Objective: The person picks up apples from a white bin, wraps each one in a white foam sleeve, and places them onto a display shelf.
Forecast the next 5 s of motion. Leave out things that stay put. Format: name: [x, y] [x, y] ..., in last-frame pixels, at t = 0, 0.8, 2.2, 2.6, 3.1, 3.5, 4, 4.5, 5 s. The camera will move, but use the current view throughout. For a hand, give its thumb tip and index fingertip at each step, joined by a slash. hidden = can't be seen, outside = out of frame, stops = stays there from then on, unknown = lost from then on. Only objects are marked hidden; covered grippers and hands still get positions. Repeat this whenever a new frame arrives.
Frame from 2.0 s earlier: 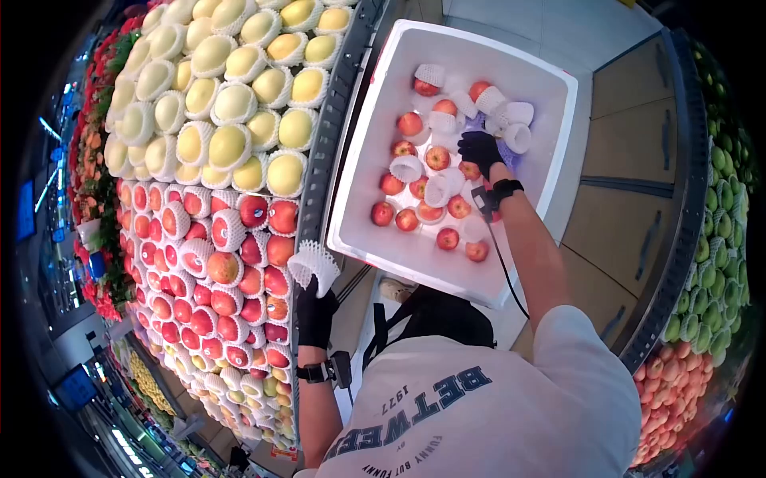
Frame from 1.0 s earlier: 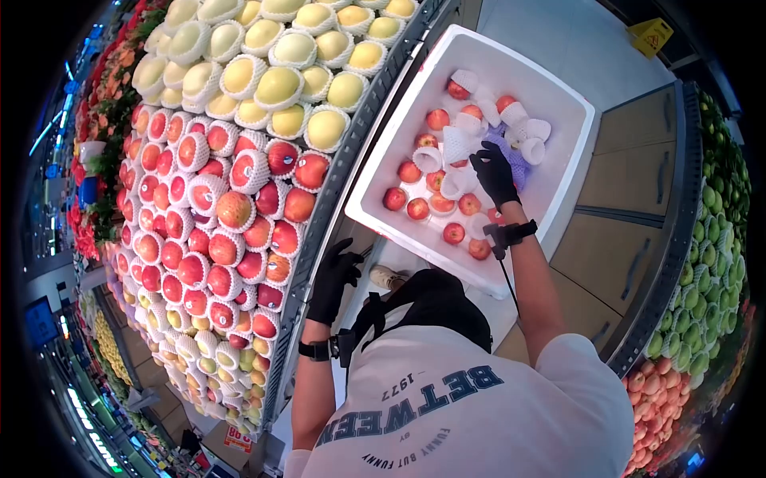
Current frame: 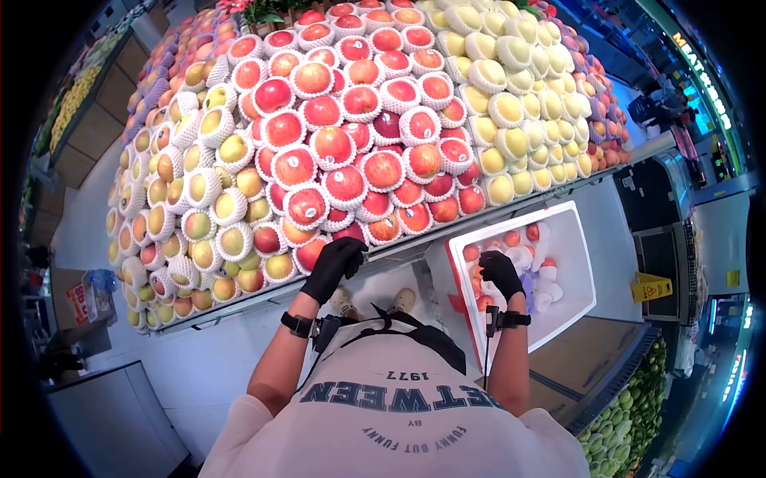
red apple: [274, 96] [274, 96] [263, 85] [282, 172] [306, 190] [296, 209] [285, 229] [318, 238] [379, 231]
white foam net sleeve: [274, 98] [274, 98] [258, 88] [273, 173] [290, 182] [283, 201] [280, 202] [271, 213] [309, 215]
left hand: [355, 242]/[364, 253] [269, 222]/[276, 239] [234, 232]/[248, 232] [250, 204]/[250, 180] [278, 212]/[275, 192] [274, 231]/[266, 207] [257, 233]/[262, 218] [262, 233]/[259, 221] [310, 235]/[301, 213]
right hand: [480, 271]/[480, 262] [430, 169]/[429, 171] [243, 110]/[244, 76] [265, 201]/[254, 152] [283, 220]/[297, 166] [269, 240]/[287, 180] [271, 252]/[276, 195] [310, 260]/[309, 218] [367, 256]/[387, 209]

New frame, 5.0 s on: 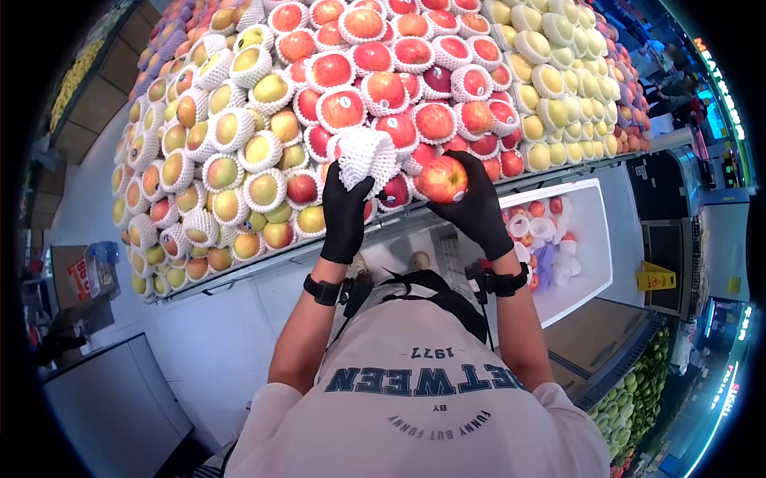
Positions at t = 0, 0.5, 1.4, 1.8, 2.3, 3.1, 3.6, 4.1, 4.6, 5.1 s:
red apple: [442, 179] [558, 202] [542, 268] [544, 257] [541, 249] [541, 249] [541, 249] [541, 249] [541, 249] hidden
white foam net sleeve: [364, 158] [425, 172] [453, 199] [444, 201] [458, 206] [521, 249] [513, 245] [513, 245] hidden hidden
left hand: [370, 177]/[357, 155] [462, 175]/[470, 176] [507, 216]/[503, 217] [499, 217]/[495, 219] [513, 222]/[502, 220] [521, 236]/[514, 226] [519, 235]/[512, 229] [496, 226]/[491, 231] [414, 193]/[416, 213] [330, 189]/[332, 202]
right hand: [430, 204]/[455, 156] [549, 214]/[553, 197] [555, 263]/[546, 264] [554, 253]/[546, 254] [547, 244]/[542, 242] [549, 251]/[547, 250] [547, 247]/[544, 244] [537, 245]/[535, 243] [531, 242]/[532, 245] [513, 215]/[512, 208]

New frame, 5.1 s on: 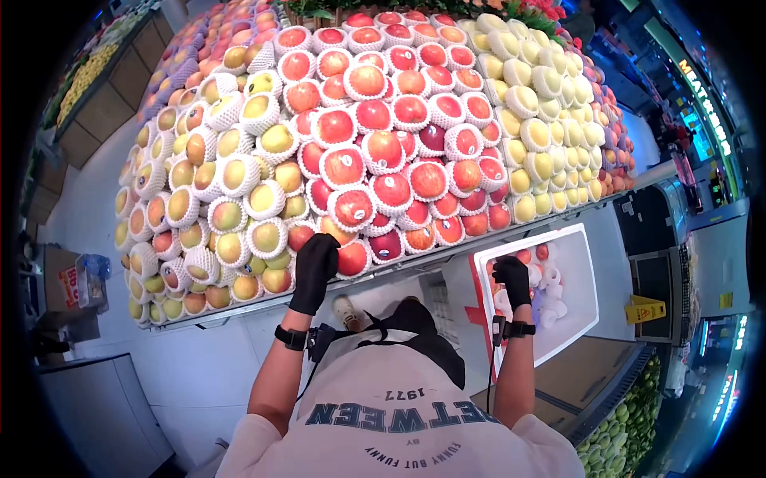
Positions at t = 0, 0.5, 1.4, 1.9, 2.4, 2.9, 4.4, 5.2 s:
red apple: [366, 80] [366, 80] [366, 74] [370, 66] [367, 183] [379, 198] [533, 259] [524, 318]
white foam net sleeve: [366, 82] [366, 82] [361, 72] [361, 70] [356, 183] [363, 189] [408, 237] [454, 263]
left hand: [331, 243]/[332, 255] [301, 243]/[309, 246] [288, 256]/[297, 255] [288, 251]/[296, 246] [345, 203]/[339, 180] [352, 219]/[340, 186] [423, 245]/[433, 261] [482, 277]/[482, 290]
right hand: [500, 266]/[498, 259] [481, 169]/[475, 174] [343, 98]/[365, 60] [344, 89]/[359, 50] [344, 212]/[358, 155] [355, 228]/[374, 178] [543, 271]/[539, 261] [521, 322]/[533, 312]

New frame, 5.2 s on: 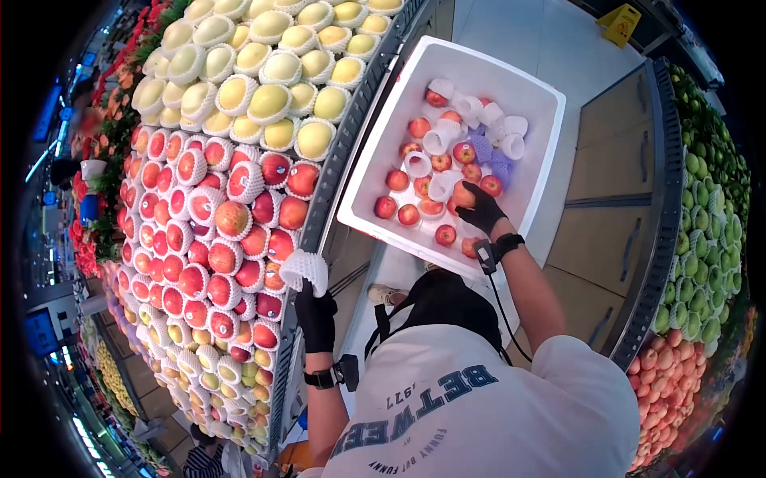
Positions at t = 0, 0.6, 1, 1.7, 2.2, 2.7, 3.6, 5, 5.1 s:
red apple: [464, 195] [497, 169] [492, 166] stops
white foam net sleeve: [304, 271] [310, 286] [335, 272] [430, 221] [437, 187] [401, 202] hidden hidden hidden
red apple: [239, 180] [239, 180] [239, 180] [239, 180] [239, 180] [239, 180] [239, 180] [224, 169] [221, 159]
white foam net sleeve: [247, 182] [247, 182] [247, 182] [247, 182] [247, 182] [247, 182] [247, 182] [227, 170] [222, 160]
left hand: [307, 279]/[319, 287] [313, 290]/[328, 302] [341, 278]/[341, 275] [380, 271]/[376, 256] [345, 276]/[350, 266] [331, 294]/[341, 286] [241, 312]/[260, 324] [211, 331]/[220, 326] [210, 331]/[218, 325]
right hand: [457, 210]/[464, 182] [492, 158]/[489, 170] [473, 169]/[466, 169] [437, 214]/[435, 209] [446, 189]/[448, 176] [459, 199]/[443, 193] [371, 205]/[366, 201] [199, 220]/[195, 182] [194, 212]/[189, 174]

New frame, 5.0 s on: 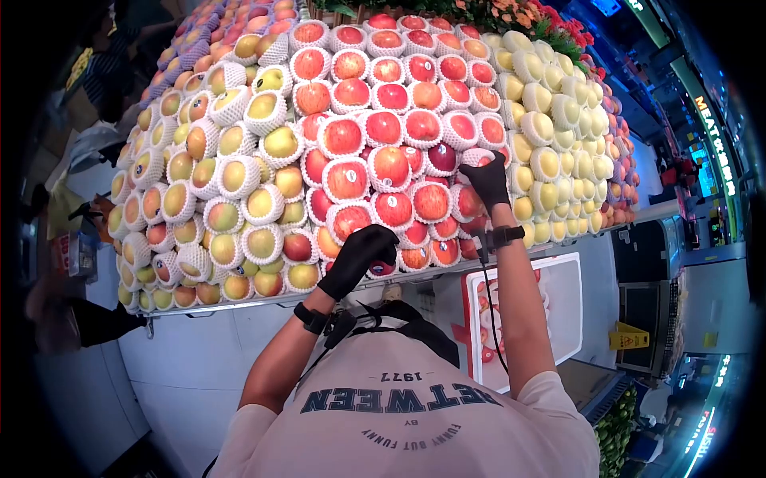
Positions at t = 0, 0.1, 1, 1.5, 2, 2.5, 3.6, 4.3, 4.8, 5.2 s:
red apple: [480, 161] [493, 160] [419, 212] [408, 231] [425, 212] [407, 221] [471, 236] [542, 279] [543, 318] [529, 330]
white foam net sleeve: [474, 160] [487, 157] [418, 203] [412, 225] [426, 206] [395, 214] [414, 220] [448, 252] [439, 269] [445, 270]
left hand: [387, 236]/[395, 243] [388, 235]/[396, 242] [410, 218]/[407, 198] [405, 231]/[410, 217] [396, 214]/[407, 199] [370, 207]/[398, 203] [429, 262]/[420, 221] [461, 253]/[467, 251] [471, 288]/[477, 280] [476, 274]/[480, 279]
right hand: [461, 165]/[488, 150] [473, 162]/[503, 148] [423, 229]/[451, 189] [432, 232]/[426, 211] [414, 227]/[450, 192] [396, 248]/[420, 208] [456, 257]/[463, 235] [556, 290]/[546, 265] [536, 323]/[537, 311] [516, 329]/[524, 323]

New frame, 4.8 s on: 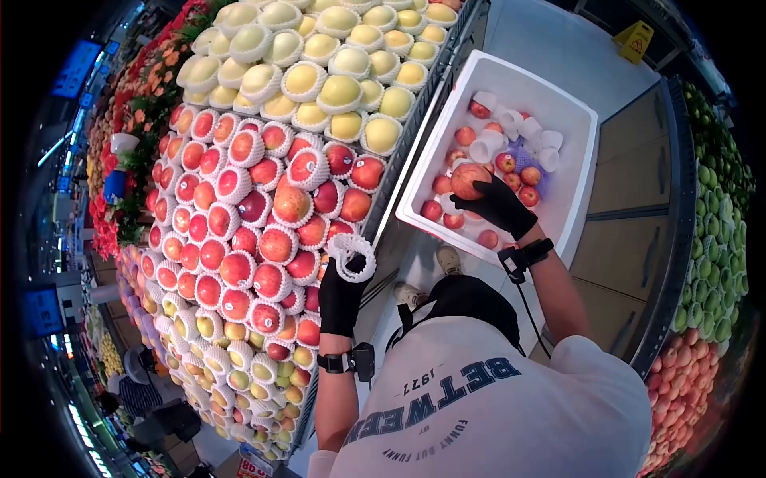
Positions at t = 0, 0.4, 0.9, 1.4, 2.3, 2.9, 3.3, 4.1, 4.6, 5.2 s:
red apple: [470, 180] [507, 178] [519, 158] [510, 154] [515, 139] [515, 139] hidden hidden hidden hidden
white foam net sleeve: [352, 257] [360, 248] [362, 247] [363, 245] [386, 225] [457, 195] [488, 187] hidden hidden hidden
left hand: [356, 263]/[357, 248] [351, 244]/[366, 236] [369, 238]/[366, 229] [374, 238]/[374, 226] [393, 218]/[397, 212] [389, 231]/[393, 223] [357, 265]/[367, 257] [305, 315]/[313, 310] [263, 346]/[273, 343] [263, 361]/[266, 361]
right hand: [469, 194]/[463, 176] [494, 193]/[496, 178] [511, 175]/[515, 153] [505, 136]/[513, 147] [471, 170]/[464, 170] [467, 186]/[467, 186] [506, 164]/[506, 157] [443, 163]/[446, 172] [272, 237]/[270, 233] [240, 292]/[213, 268]

